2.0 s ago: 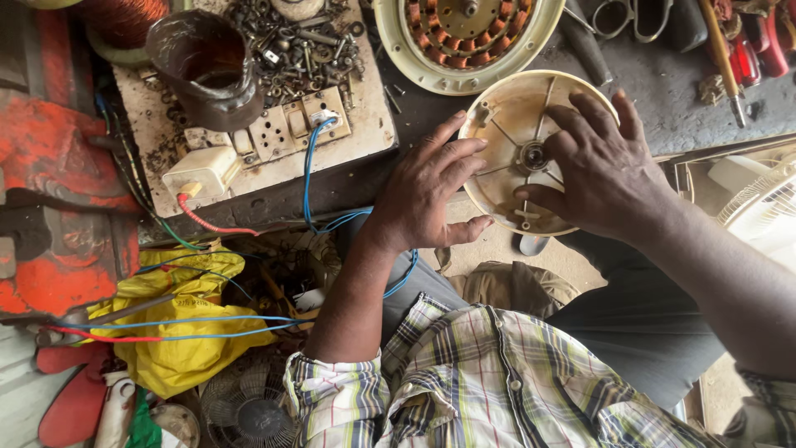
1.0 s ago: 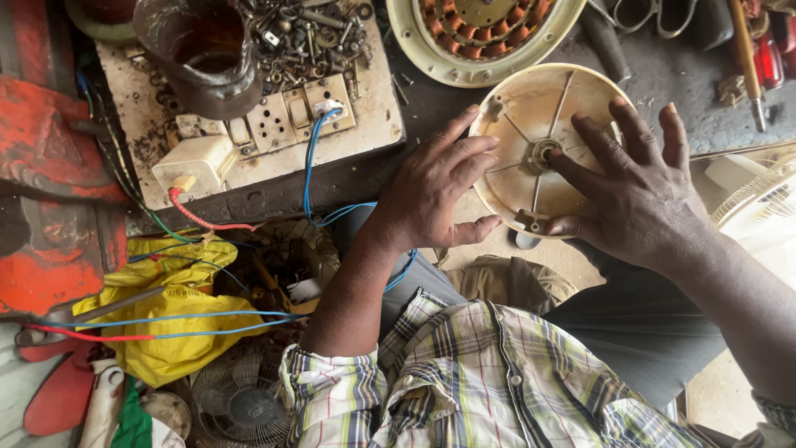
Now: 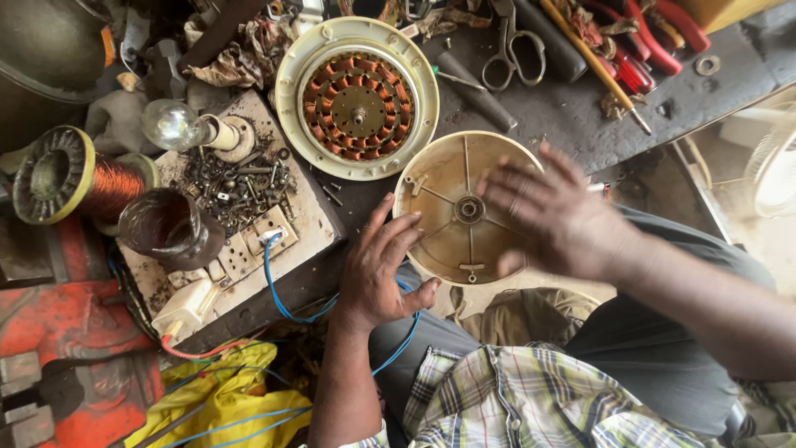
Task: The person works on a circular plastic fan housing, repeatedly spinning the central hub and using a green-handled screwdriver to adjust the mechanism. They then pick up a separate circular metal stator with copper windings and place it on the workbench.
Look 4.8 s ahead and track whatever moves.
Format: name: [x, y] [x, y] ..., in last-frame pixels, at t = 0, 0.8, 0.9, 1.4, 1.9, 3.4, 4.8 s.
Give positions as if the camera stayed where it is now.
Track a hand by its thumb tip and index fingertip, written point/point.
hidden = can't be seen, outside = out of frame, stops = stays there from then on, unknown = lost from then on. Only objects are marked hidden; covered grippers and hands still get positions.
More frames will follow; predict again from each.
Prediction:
round cream plastic fan housing: [470, 208] [484, 210] [484, 209] [491, 208] [489, 209] [486, 208] [480, 195]
green-handled screwdriver: [444, 73] [504, 117] [512, 124] [563, 161] [513, 188] [523, 182] [560, 253]
left hand: [439, 279]/[417, 229] [450, 294]/[417, 231] [449, 295]/[417, 232] [450, 292]/[421, 236] [450, 294]/[421, 240] [472, 299]/[435, 239] [478, 314]/[459, 277]
right hand: [498, 270]/[479, 183] [440, 84]/[447, 78] [449, 79]/[460, 78] [540, 186]/[540, 153] [512, 196]/[514, 159] [495, 190]/[500, 146] [538, 280]/[552, 255]

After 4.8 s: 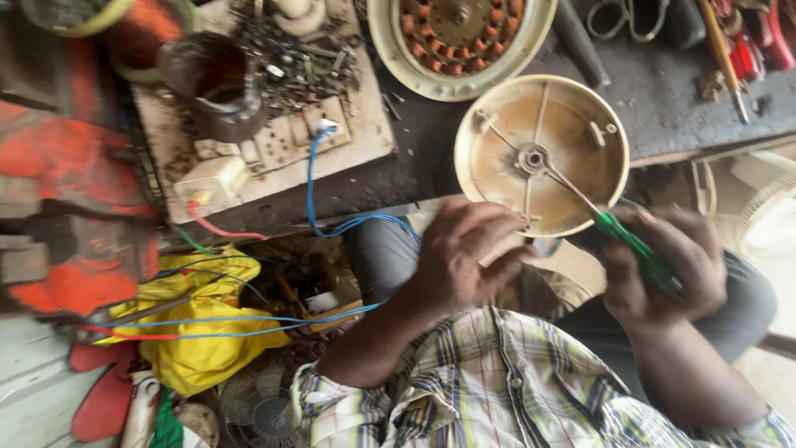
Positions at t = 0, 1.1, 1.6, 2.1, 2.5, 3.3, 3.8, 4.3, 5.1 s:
green-handled screwdriver: [612, 227] hidden hidden hidden [580, 19] stops
left hand: [536, 259]/[523, 219] [612, 202]/[630, 177] [726, 49]/[737, 44] outside [479, 177]/[505, 153] [494, 236]/[479, 139] [491, 238]/[477, 141] [487, 230]/[470, 139] [481, 223]/[471, 140]
right hand: [614, 238]/[642, 215] [653, 253]/[656, 199] outside [707, 255]/[714, 199] [650, 246]/[653, 187] [519, 231]/[549, 151] [501, 252]/[536, 149] [532, 263]/[537, 165] [530, 247]/[531, 154]

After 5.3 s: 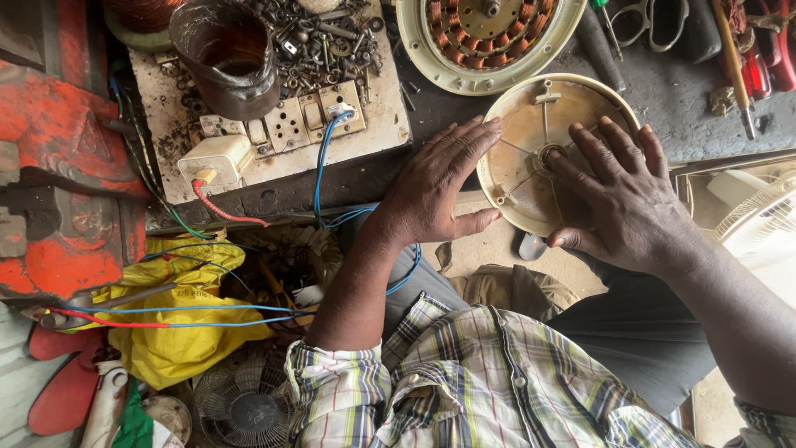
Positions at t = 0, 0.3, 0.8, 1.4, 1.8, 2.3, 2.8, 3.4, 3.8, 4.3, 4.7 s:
left hand: [497, 215]/[496, 128] [496, 215]/[497, 129] [496, 217]/[499, 130] [508, 228]/[496, 127] [495, 201]/[491, 124] [504, 216]/[493, 126] [506, 218]/[493, 128] [497, 205]/[494, 130] stops
right hand: [550, 243]/[553, 155] [556, 232]/[565, 147] [551, 243]/[559, 155] [547, 235]/[555, 144] [558, 236]/[560, 153] [545, 235]/[552, 152] [547, 231]/[556, 142] [556, 224]/[557, 148] [560, 233]/[555, 161] [565, 234]/[558, 166] [568, 222]/[563, 152]

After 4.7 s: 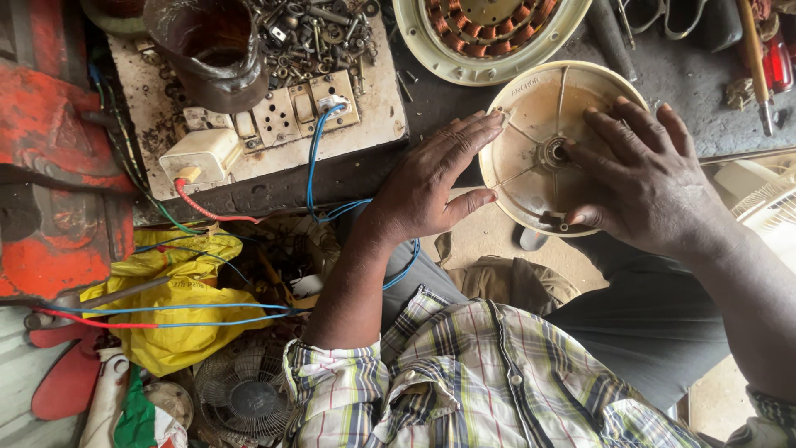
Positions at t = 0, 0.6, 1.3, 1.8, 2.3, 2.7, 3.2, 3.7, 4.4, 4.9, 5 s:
round cream plastic fan housing: [566, 148] [569, 147] [569, 147] [570, 144] [565, 144] [566, 143] [565, 142] [565, 139] [566, 143] [555, 138] [553, 139]
left hand: [498, 197]/[498, 123] [500, 208]/[501, 135] [520, 232]/[517, 166] [565, 247]/[542, 183] [557, 242]/[514, 194] [524, 228]/[512, 164] [512, 223]/[507, 179] [541, 226]/[543, 171] [550, 244]/[532, 168] [540, 226]/[522, 180] [542, 239]/[521, 175]
right hand: [572, 216]/[569, 142] [554, 219]/[573, 145] [552, 213]/[568, 146] [553, 209]/[567, 143] [551, 202]/[563, 140] [547, 202]/[563, 139] [546, 205]/[559, 141] [543, 207]/[559, 138] [545, 206]/[558, 140] [535, 205]/[550, 137] [535, 203]/[547, 138]

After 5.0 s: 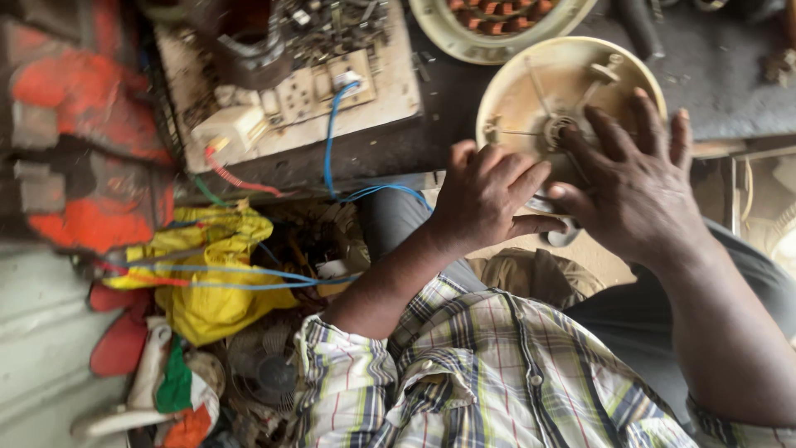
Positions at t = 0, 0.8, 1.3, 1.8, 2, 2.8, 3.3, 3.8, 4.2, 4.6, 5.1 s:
round cream plastic fan housing: [571, 127] [555, 133] [554, 131] [555, 131] [547, 134] [549, 132] [539, 137] [546, 137] [567, 118] [554, 124] [544, 121]
left hand: [555, 229]/[537, 164] [518, 223]/[503, 155] [538, 231]/[514, 157] [524, 213]/[508, 177] [525, 229]/[509, 161] [489, 207]/[479, 158] [511, 230]/[500, 164] [531, 236]/[519, 174] [539, 221]/[509, 155] [518, 216]/[506, 139] [532, 223]/[508, 153]
right hand: [549, 192]/[566, 127] [544, 190]/[553, 133] [539, 190]/[552, 131] [538, 191]/[550, 131] [538, 192]/[547, 133] [533, 195]/[543, 134] [533, 196]/[541, 136] [539, 199]/[547, 142] [545, 185]/[561, 120] [536, 186]/[552, 128] [527, 180]/[543, 120]

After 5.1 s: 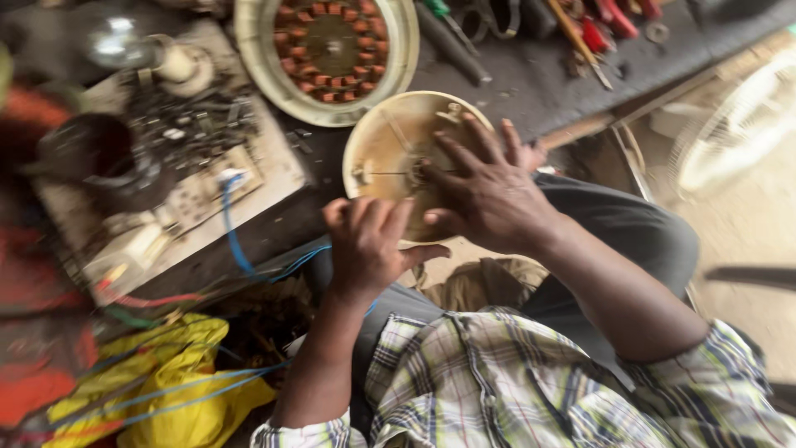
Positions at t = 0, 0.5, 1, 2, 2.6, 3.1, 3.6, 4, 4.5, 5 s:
round cream plastic fan housing: [420, 167] [415, 175] [415, 177] [409, 180] [415, 182] stops
left hand: [444, 255]/[403, 201] [429, 260]/[383, 232] [413, 256]/[377, 210] [396, 258]/[362, 210] [399, 264]/[363, 202] [411, 260]/[372, 201] [408, 259]/[372, 200] [406, 256]/[375, 204] [393, 251]/[370, 208] [393, 252]/[371, 210]
right hand: [425, 219]/[422, 164] [420, 225]/[414, 172] [421, 227]/[413, 176] [419, 228]/[410, 178] [425, 230]/[415, 180] [430, 228]/[418, 185] [402, 241]/[416, 167] [426, 283]/[421, 175] [443, 269]/[412, 181] [445, 252]/[423, 173]

